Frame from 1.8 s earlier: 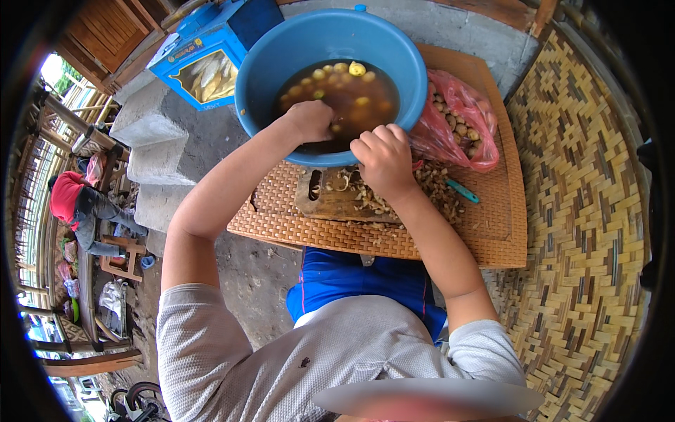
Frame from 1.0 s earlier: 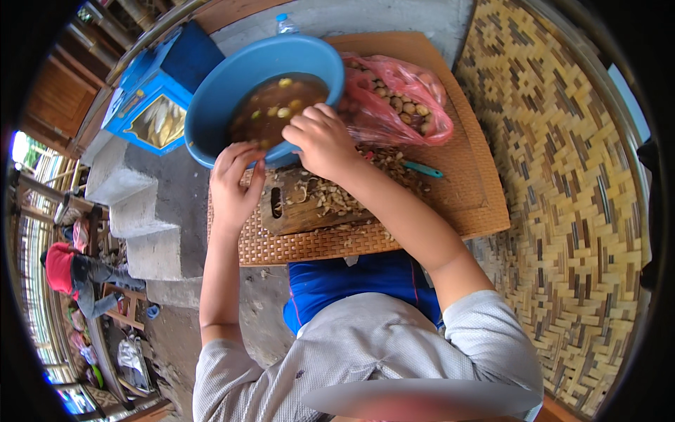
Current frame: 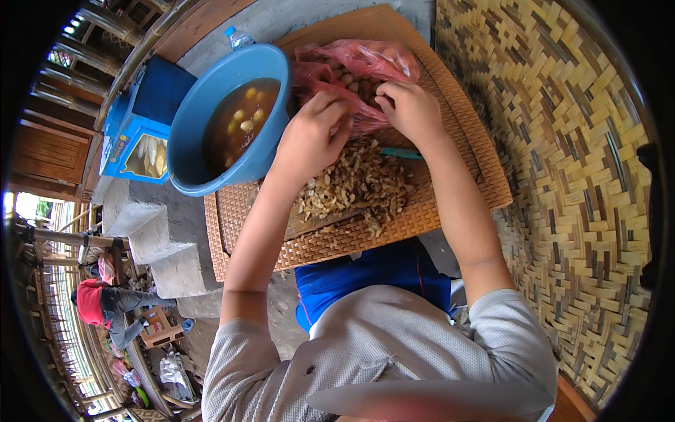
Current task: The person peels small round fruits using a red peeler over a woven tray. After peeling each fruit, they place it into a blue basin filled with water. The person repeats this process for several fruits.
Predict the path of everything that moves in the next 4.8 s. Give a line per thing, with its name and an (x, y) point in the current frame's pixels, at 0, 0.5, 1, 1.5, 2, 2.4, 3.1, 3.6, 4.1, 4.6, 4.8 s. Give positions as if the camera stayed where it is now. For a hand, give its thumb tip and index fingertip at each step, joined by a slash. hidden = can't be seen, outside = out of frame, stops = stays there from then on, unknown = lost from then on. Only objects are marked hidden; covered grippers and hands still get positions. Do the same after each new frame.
red peeler: (329, 159) (329, 159) (329, 159) (329, 159) (329, 159) (304, 178) (301, 170) (303, 168) (296, 199) (270, 191) (279, 183)
small oval potato: hidden hidden hidden (293, 185) (266, 229) (263, 246) (288, 198) (316, 176) (309, 189) (299, 186) (302, 181)
pink plastic bag of potatoes: (353, 82) (356, 82) (357, 83) (340, 90) (344, 102) stops
left hand: (344, 123)/(349, 110) (367, 92)/(353, 85) (366, 90)/(354, 69) (308, 187)/(287, 179) (272, 234)/(263, 221) (257, 247)/(256, 227) (301, 212)/(289, 183) (329, 197)/(325, 162) (325, 211)/(313, 172) (318, 200)/(304, 160) (316, 198)/(310, 158)
right hand: (380, 100)/(383, 99) (388, 111)/(389, 107) (381, 105)/(385, 101) (359, 109)/(364, 104) (327, 159)/(321, 154) (333, 147)/(321, 148) (330, 157)/(327, 154) (330, 160)/(339, 167) (323, 198)/(331, 193) (302, 185)/(311, 178) (308, 183)/(316, 177)

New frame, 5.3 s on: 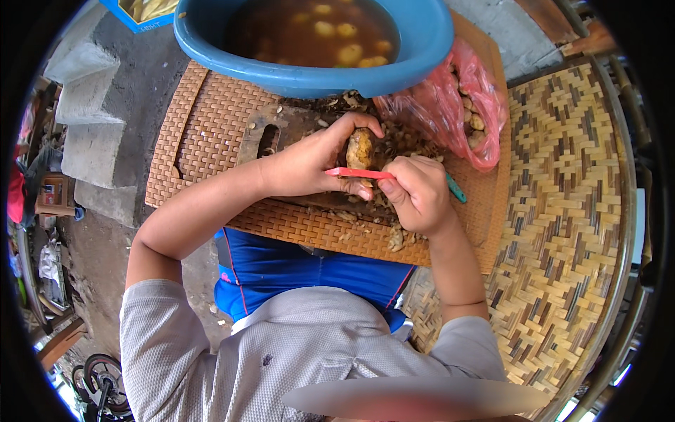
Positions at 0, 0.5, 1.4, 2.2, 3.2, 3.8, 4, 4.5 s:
red peeler: (361, 173) (366, 178) (360, 166) (354, 172) (362, 154) (363, 156) (358, 155) (383, 135)
small oval potato: (360, 152) (358, 156) (358, 169) (358, 163) (352, 171) (354, 165) (357, 168) (355, 155)
left hand: (364, 201)/(375, 132) (366, 204)/(377, 140) (363, 206)/(374, 149) (361, 197)/(377, 142) (350, 199)/(371, 159) (362, 188)/(368, 149) (363, 190)/(369, 151) (367, 182)/(368, 139)
right hand: (377, 181)/(391, 181) (376, 183)/(393, 180) (375, 172)/(391, 172) (372, 180)/(390, 182) (378, 166)/(395, 171) (382, 165)/(399, 171) (378, 166)/(397, 171) (405, 149)/(414, 160)

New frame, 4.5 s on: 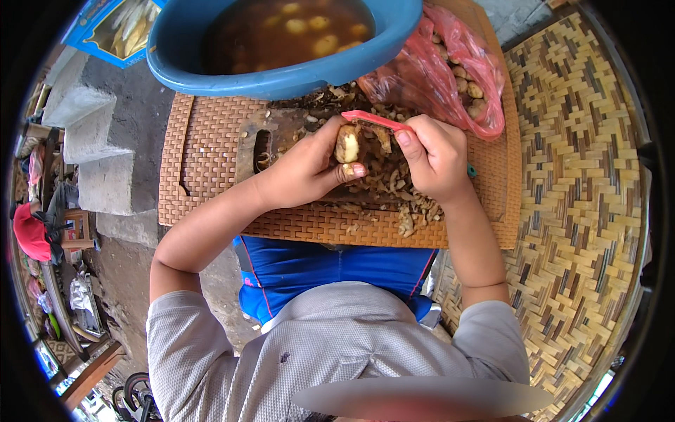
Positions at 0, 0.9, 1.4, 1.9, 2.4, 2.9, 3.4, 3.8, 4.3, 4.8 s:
red peeler: (377, 120) (353, 151) (351, 154) (350, 152) (350, 147) (350, 152) (352, 148) (360, 128) (377, 116) (355, 143)
small oval potato: (348, 145) (336, 132) (339, 143) (342, 154) (347, 161) (348, 165) (351, 171) (350, 160) (346, 132) (343, 126)
left hand: (363, 170)/(359, 127) (342, 166)/(346, 105) (344, 180)/(352, 121) (344, 186)/(354, 126) (349, 190)/(364, 125) (353, 188)/(376, 147) (353, 200)/(377, 146) (354, 184)/(364, 120) (338, 132)/(352, 104) (335, 148)/(354, 108)
right hand: (394, 130)/(407, 140) (372, 158)/(384, 162) (366, 162)/(384, 164) (368, 159)/(385, 162) (370, 156)/(388, 159) (367, 160)/(390, 161) (369, 157)/(393, 161) (379, 138)/(394, 146) (385, 135)/(395, 134) (373, 152)/(389, 156)

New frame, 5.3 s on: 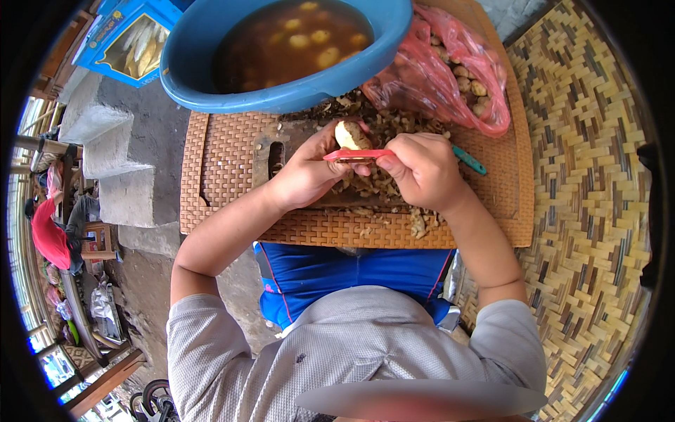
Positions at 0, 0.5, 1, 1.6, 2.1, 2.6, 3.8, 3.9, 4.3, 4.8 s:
red peeler: (360, 154) (362, 149) (374, 142) (377, 126) (372, 124) (371, 152) (372, 156) (362, 157) (379, 154) (371, 159)
small oval potato: (353, 139) (361, 152) (360, 154) (371, 170) (358, 146) (350, 133) (355, 146) (364, 162) stops
left hand: (346, 161)/(364, 124) (357, 165)/(373, 134) (361, 168)/(374, 130) (369, 187)/(384, 148) (359, 158)/(368, 124) (345, 148)/(362, 113) (357, 170)/(369, 128) (362, 179)/(376, 139) (363, 170)/(377, 130) (365, 180)/(376, 135)
right hand: (375, 159)/(401, 161) (379, 154)/(405, 158) (381, 151)/(404, 155) (386, 141)/(406, 148) (394, 130)/(407, 139) (386, 157)/(406, 160) (380, 162)/(404, 162) (378, 163)/(401, 163) (392, 159)/(416, 160) (378, 167)/(408, 164)

